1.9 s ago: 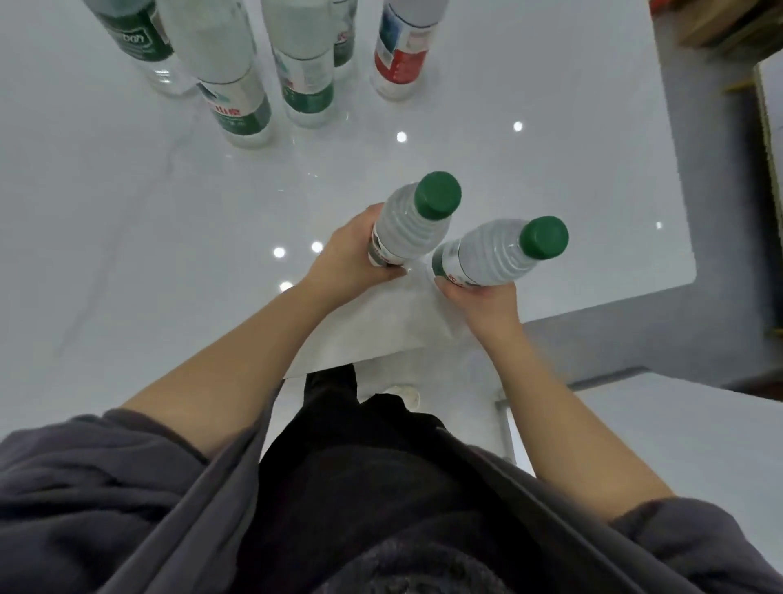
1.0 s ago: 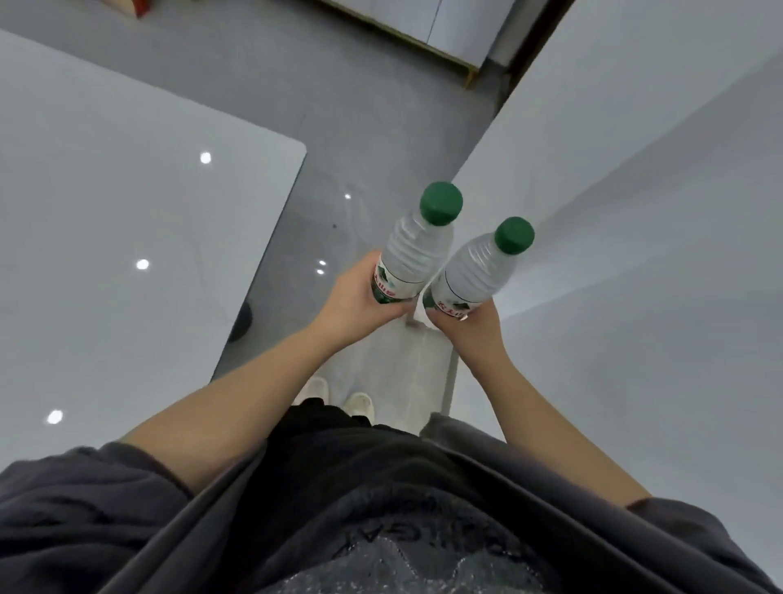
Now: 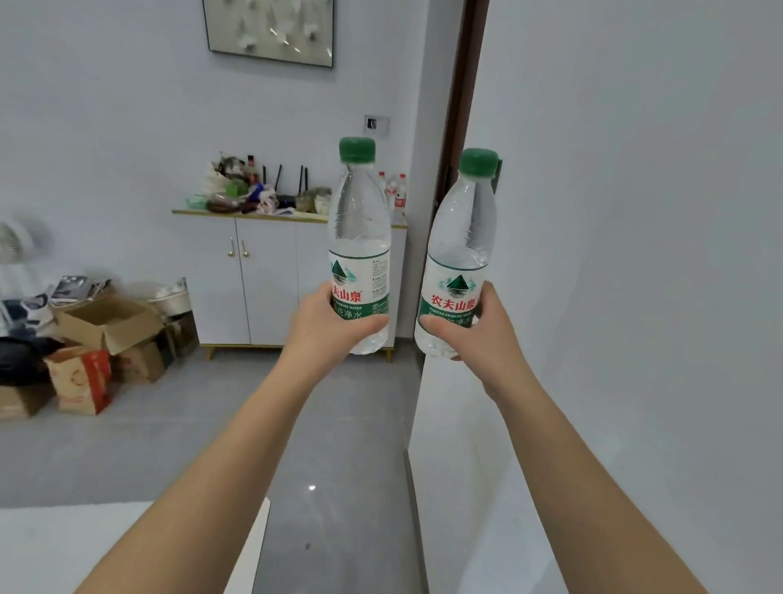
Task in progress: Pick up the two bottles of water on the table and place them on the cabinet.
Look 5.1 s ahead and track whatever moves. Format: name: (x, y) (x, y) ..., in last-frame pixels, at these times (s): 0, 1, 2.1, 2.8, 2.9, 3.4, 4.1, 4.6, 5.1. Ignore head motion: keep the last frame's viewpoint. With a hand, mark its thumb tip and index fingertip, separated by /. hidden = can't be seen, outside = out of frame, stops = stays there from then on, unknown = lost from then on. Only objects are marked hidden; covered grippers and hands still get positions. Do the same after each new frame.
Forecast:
green-capped water bottle: (360, 249) (358, 210) (362, 193) (366, 194) (370, 193) (379, 203) (390, 217) stops
green-capped water bottle: (459, 255) (419, 214) (400, 197) (401, 198) (401, 196) (406, 202) (408, 215) stops
left hand: (385, 320)/(369, 293) (378, 236)/(364, 221) (366, 200)/(357, 193) (374, 198)/(367, 191) (376, 196)/(370, 190) (384, 201)/(378, 196) (390, 209)/(385, 205) stops
right hand: (422, 318)/(449, 286) (389, 237)/(410, 218) (373, 204)/(387, 194) (382, 202)/(393, 194) (385, 200)/(394, 192) (391, 202)/(400, 195) (394, 211)/(401, 206) stops

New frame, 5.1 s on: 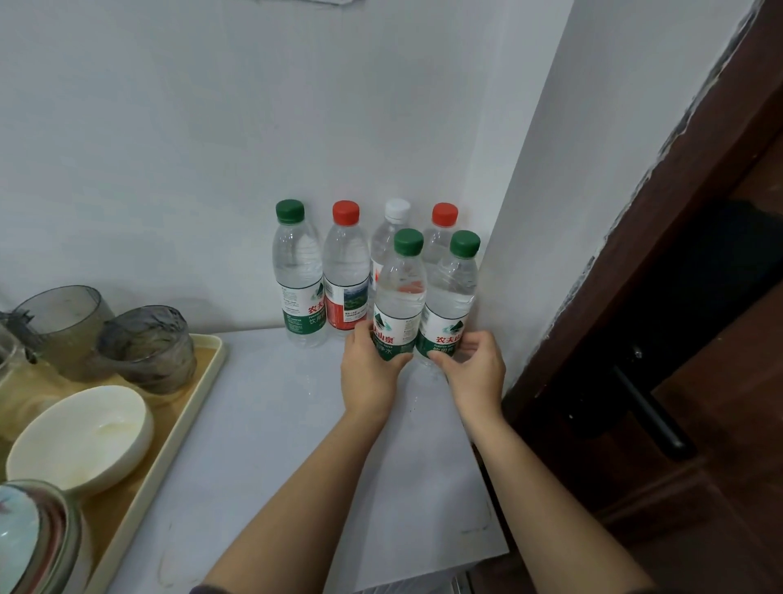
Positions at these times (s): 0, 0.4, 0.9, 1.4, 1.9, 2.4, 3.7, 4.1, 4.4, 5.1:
green-capped water bottle: (399, 303) (399, 298) (410, 327) stops
green-capped water bottle: (449, 301) (447, 297) (460, 322) stops
left hand: (411, 354)/(378, 324) (411, 353)/(378, 321) (396, 457)/(344, 409) outside outside unknown
right hand: (429, 355)/(457, 343) (429, 350)/(452, 338) (428, 451)/(448, 390) outside outside unknown

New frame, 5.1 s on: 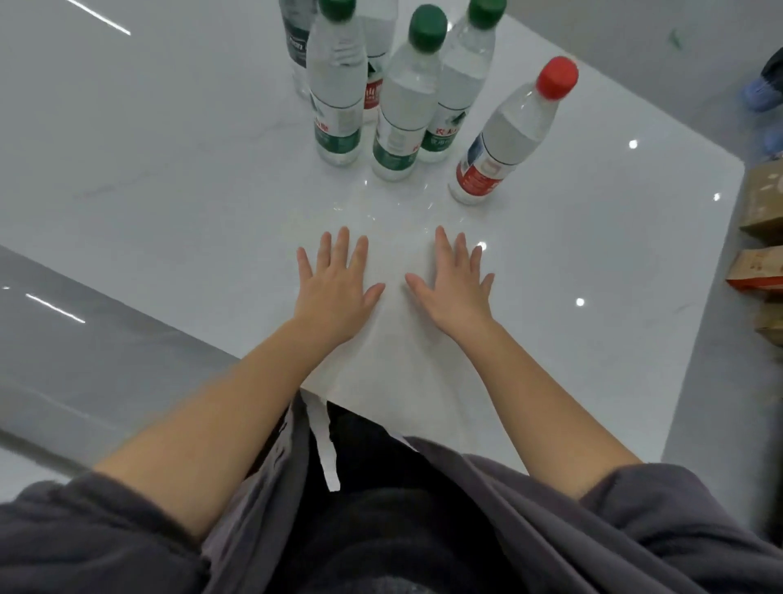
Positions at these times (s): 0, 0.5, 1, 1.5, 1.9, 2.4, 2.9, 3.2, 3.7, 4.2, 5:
green-capped water bottle: (336, 83) (336, 83) (344, 100) (366, 198) (402, 348) outside hidden hidden hidden hidden hidden
green-capped water bottle: (406, 100) (415, 105) (406, 135) (411, 241) (443, 421) outside hidden hidden hidden hidden hidden
left hand: (379, 280)/(358, 233) (339, 185)/(313, 129) (346, 160)/(341, 121) (355, 248)/(365, 212) (378, 376)/(397, 342) outside unknown
right hand: (411, 271)/(444, 227) (372, 169)/(424, 154) (363, 162)/(411, 159) (366, 253)/(407, 252) (389, 390)/(414, 393) outside unknown

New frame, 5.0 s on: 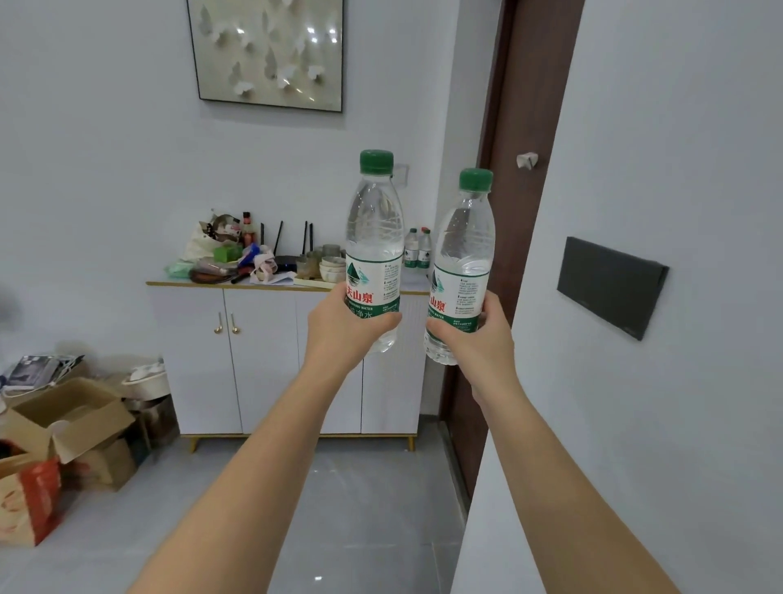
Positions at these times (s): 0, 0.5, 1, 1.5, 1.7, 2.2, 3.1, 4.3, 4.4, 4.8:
green-capped water bottle: (374, 251) (378, 242) (380, 226) (373, 218) (375, 217) (382, 241) (384, 253) stops
green-capped water bottle: (461, 267) (439, 245) (427, 234) (410, 223) (406, 221) (407, 243) (400, 255) (399, 249) stops
left hand: (399, 314)/(374, 286) (395, 285)/(378, 268) (394, 258)/(380, 246) (384, 243)/(373, 234) (384, 241)/(374, 234) (389, 261)/(381, 254) (389, 270)/(382, 265) (391, 267)/(381, 260) (392, 271)/(375, 262) (409, 265)/(397, 258)
right hand: (424, 320)/(459, 288) (414, 282)/(437, 259) (409, 262)/(426, 245) (395, 244)/(410, 232) (392, 242)/(407, 231) (396, 260)/(407, 251) (392, 270)/(400, 265) (396, 266)/(402, 266) (398, 268)/(405, 266) (411, 271)/(420, 261)

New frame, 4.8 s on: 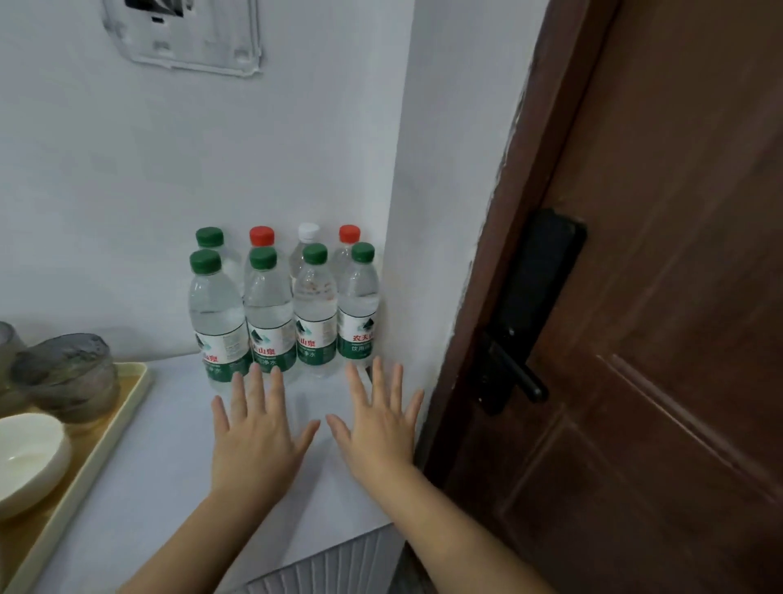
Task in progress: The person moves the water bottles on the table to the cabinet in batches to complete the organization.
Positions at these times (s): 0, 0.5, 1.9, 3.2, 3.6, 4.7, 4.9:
left hand: (318, 410)/(268, 365) (349, 455)/(287, 406) unknown
right hand: (329, 408)/(354, 357) (341, 440)/(360, 375) unknown

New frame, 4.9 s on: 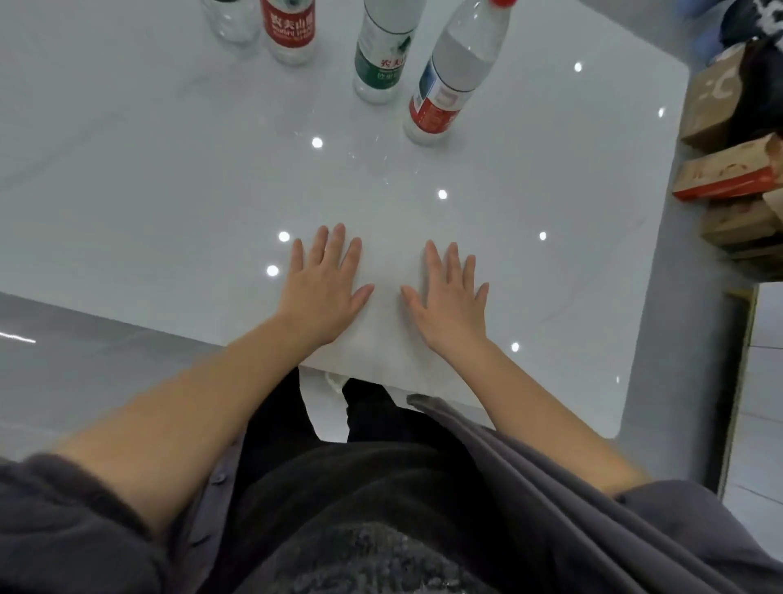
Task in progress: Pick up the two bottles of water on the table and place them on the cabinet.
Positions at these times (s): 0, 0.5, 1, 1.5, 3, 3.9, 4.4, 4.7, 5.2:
green-capped water bottle: (387, 37) (387, 37) (406, 24) (388, 88) outside hidden hidden hidden hidden
red-capped water bottle: (455, 71) (455, 71) (466, 74) (438, 130) hidden hidden hidden hidden hidden
left hand: (369, 281)/(352, 235) (359, 145)/(340, 89) (389, 91)/(377, 52) (367, 145)/(367, 100) outside unknown
right hand: (408, 283)/(435, 242) (390, 171)/(446, 151) (405, 112)/(447, 108) (383, 151)/(419, 152) outside unknown

